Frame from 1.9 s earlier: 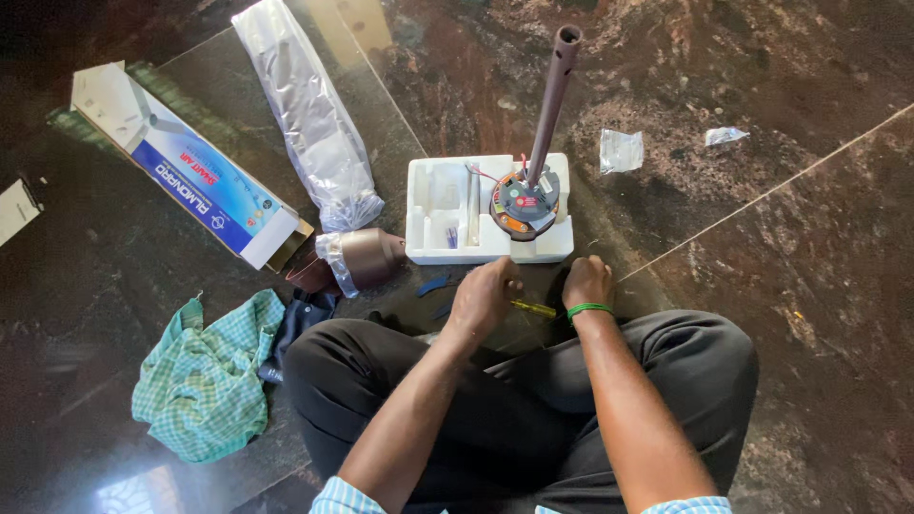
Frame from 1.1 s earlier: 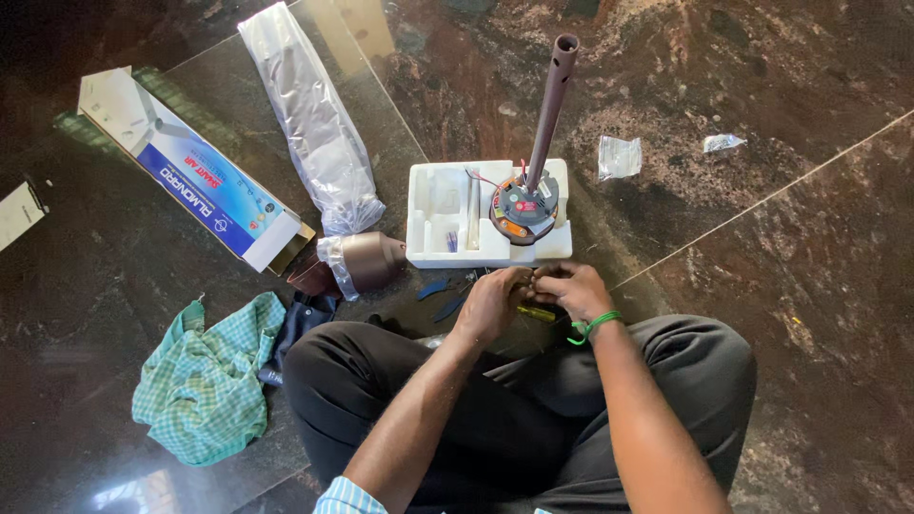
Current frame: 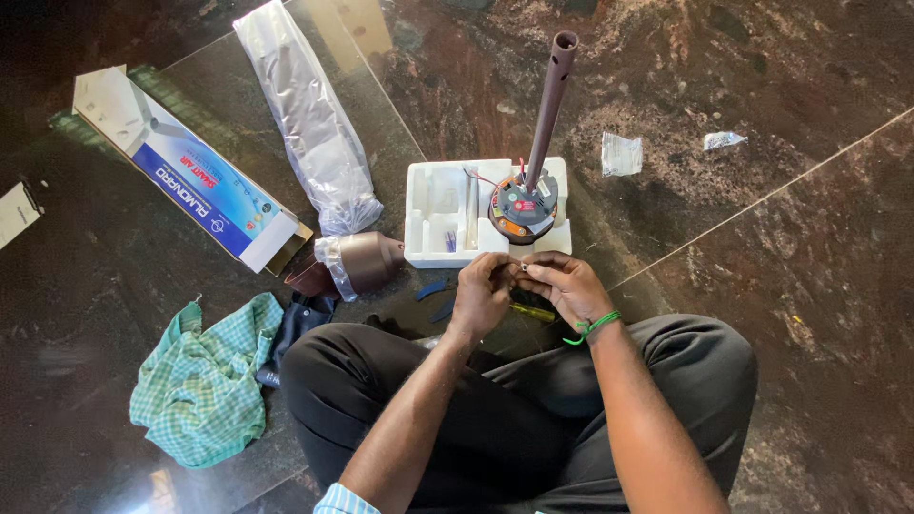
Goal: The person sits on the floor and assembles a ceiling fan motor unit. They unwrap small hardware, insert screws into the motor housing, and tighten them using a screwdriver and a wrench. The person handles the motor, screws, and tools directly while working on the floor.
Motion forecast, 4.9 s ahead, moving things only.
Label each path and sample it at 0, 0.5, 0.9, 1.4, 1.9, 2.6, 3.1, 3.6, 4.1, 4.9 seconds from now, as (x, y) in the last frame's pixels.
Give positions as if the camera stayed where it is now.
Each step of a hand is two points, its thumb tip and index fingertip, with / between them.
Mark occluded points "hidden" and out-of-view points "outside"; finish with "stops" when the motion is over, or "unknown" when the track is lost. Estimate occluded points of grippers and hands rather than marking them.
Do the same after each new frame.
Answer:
long steel bolt: (518, 267) (509, 280) (513, 284) (497, 232) (514, 191) (512, 182) (516, 177) (518, 175) (502, 173) (490, 268)
left hand: (510, 270)/(513, 263) (516, 287)/(508, 261) (512, 287)/(510, 269) (508, 233)/(501, 217) (529, 190)/(526, 174) (520, 181)/(522, 165) (524, 180)/(525, 166) (523, 180)/(530, 168) (495, 177)/(496, 163) (477, 279)/(495, 252)
right hand: (535, 269)/(526, 261) (525, 287)/(517, 278) (536, 285)/(530, 282) (559, 263)/(564, 267) (545, 281)/(544, 276) (548, 283)/(549, 274) (586, 258)/(579, 254) (600, 231)/(601, 231) (594, 231)/(594, 231) (505, 266)/(493, 262)

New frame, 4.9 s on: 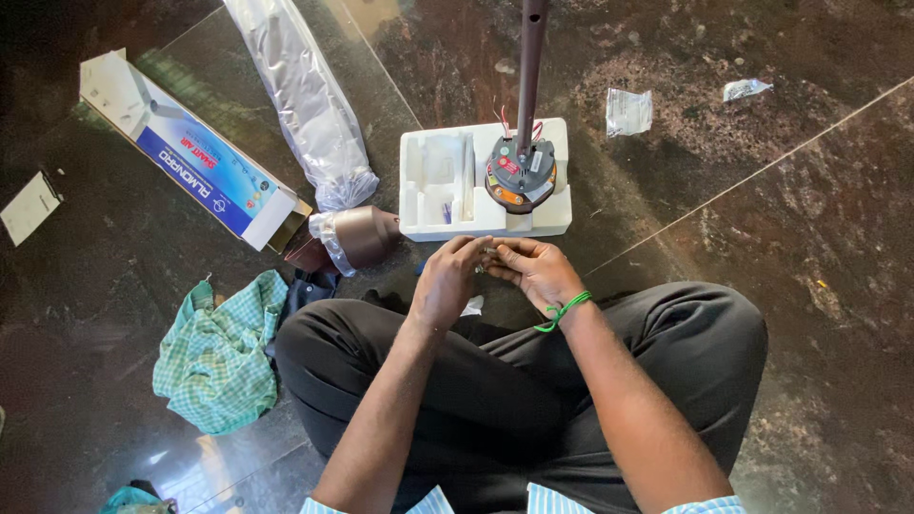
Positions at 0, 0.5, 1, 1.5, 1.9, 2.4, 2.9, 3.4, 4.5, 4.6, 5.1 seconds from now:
long steel bolt: (487, 251) (490, 252) (489, 252) (487, 252) (493, 245) (505, 188) (507, 166) (508, 157) (524, 149) (526, 146) (532, 146)
small steel washer: hidden hidden hidden hidden (506, 245) (534, 225) (540, 216) (541, 215) (560, 158) (557, 148) (542, 146)
left hand: (471, 264)/(489, 236) (468, 276)/(489, 236) (474, 264)/(490, 238) (475, 263)/(492, 241) (476, 259)/(487, 233) (498, 202)/(494, 186) (498, 181)/(499, 161) (506, 168)/(502, 149) (520, 154)/(523, 129) (522, 152)/(523, 132) (523, 154)/(527, 135)
right hand: (504, 248)/(492, 244) (505, 251)/(492, 245) (505, 251)/(492, 248) (504, 252)/(493, 247) (517, 244)/(507, 239) (546, 225)/(543, 221) (550, 223)/(547, 218) (549, 222)/(546, 218) (560, 162)/(564, 153) (558, 153)/(560, 142) (542, 151)/(546, 134)

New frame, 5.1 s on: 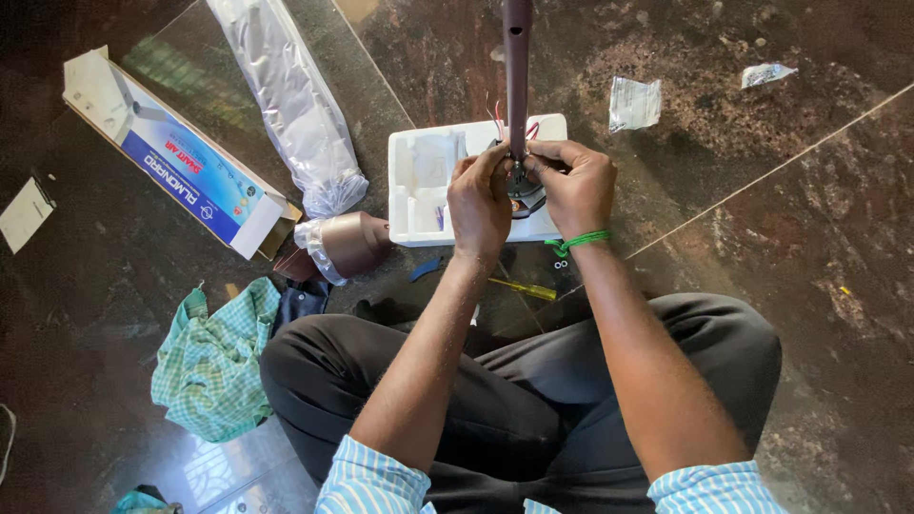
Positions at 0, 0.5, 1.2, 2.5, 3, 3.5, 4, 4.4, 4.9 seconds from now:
small steel nut: (564, 264) (564, 264) (564, 264) hidden hidden (554, 226) (554, 221) (554, 212) (560, 195)
right hand: (527, 160)/(531, 141) (522, 159)/(525, 133) (518, 163)/(526, 147) (553, 261)/(566, 247) (552, 261)/(569, 250) (571, 220)/(562, 214) (560, 218)/(559, 209) (561, 212)/(560, 203) (567, 195)/(565, 189)

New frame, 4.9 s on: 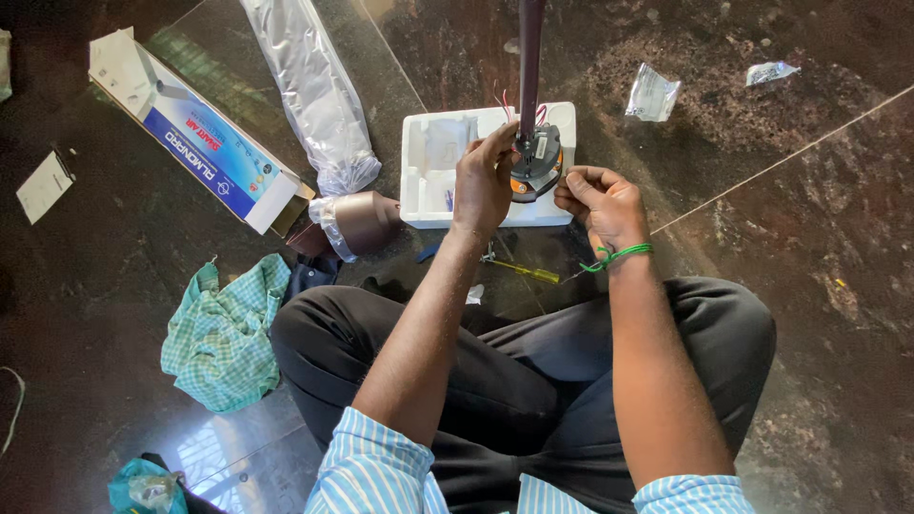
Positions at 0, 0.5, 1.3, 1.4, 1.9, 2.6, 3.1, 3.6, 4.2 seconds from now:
small steel nut: (566, 173) (558, 150) (544, 128) (544, 128) (540, 128) (533, 129) hidden hidden hidden
right hand: (572, 176)/(570, 171) (567, 156)/(566, 144) (544, 140)/(552, 127) (544, 139)/(551, 127) (540, 128)/(552, 137) (542, 137)/(547, 136) (543, 123)/(551, 142) (565, 113)/(552, 158) (577, 111)/(546, 163)

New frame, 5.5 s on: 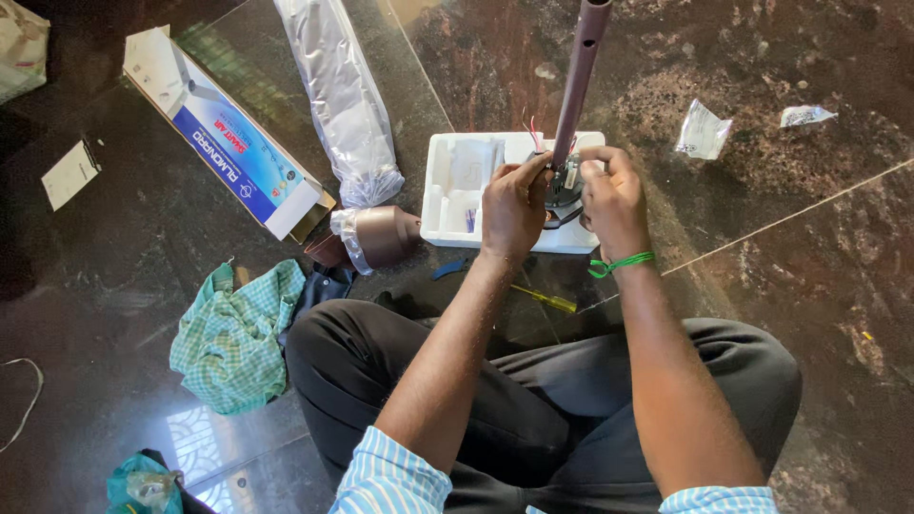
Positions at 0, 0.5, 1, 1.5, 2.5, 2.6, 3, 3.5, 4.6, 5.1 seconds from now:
left hand: (548, 172)/(553, 151) (542, 171)/(554, 149) (545, 172)/(556, 155) (546, 172)/(555, 155) (537, 186)/(543, 154) (539, 192)/(544, 157) (534, 205)/(537, 162) (504, 259)/(500, 253) (302, 292)/(298, 280) outside
right hand: (583, 158)/(577, 162) (575, 163)/(575, 158) (587, 155)/(583, 158) (579, 171)/(578, 160) (566, 239)/(568, 241) (540, 282)/(539, 279) (544, 285)/(546, 291) (537, 282)/(542, 285) (325, 281)/(320, 275) outside

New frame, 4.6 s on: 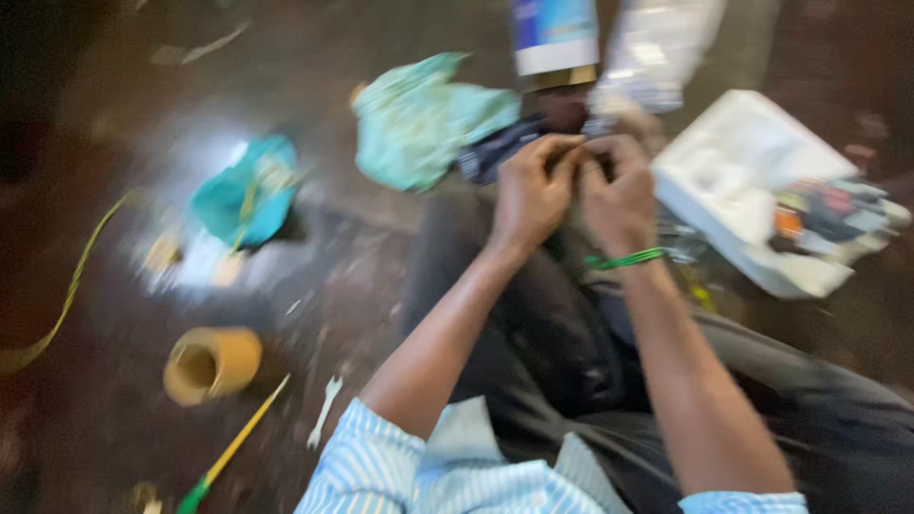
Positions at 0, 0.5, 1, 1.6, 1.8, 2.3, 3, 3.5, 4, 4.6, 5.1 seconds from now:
silver open-ended wrench: (324, 411) (324, 411) (324, 411) (331, 396) (343, 396) (292, 364) (705, 238) (826, 336) (883, 303) (894, 292) (899, 286)
left hand: (576, 148)/(578, 135) (316, 246)/(311, 231) (259, 338)/(249, 322) (337, 414)/(321, 408) (342, 416)/(333, 418) (293, 365)/(289, 362) (723, 202)/(732, 192) (887, 282)/(869, 277) (848, 278)/outside (864, 267)/outside (863, 265)/outside
right hand: (589, 152)/(590, 144) (333, 238)/(328, 235) (266, 328)/(261, 324) (289, 376)/(277, 373) (291, 381)/(281, 373) (271, 357)/(264, 345) (726, 225)/(720, 205) (836, 323)/(835, 329) (881, 313)/(898, 308) (873, 306)/(890, 292) (880, 300)/(879, 300)

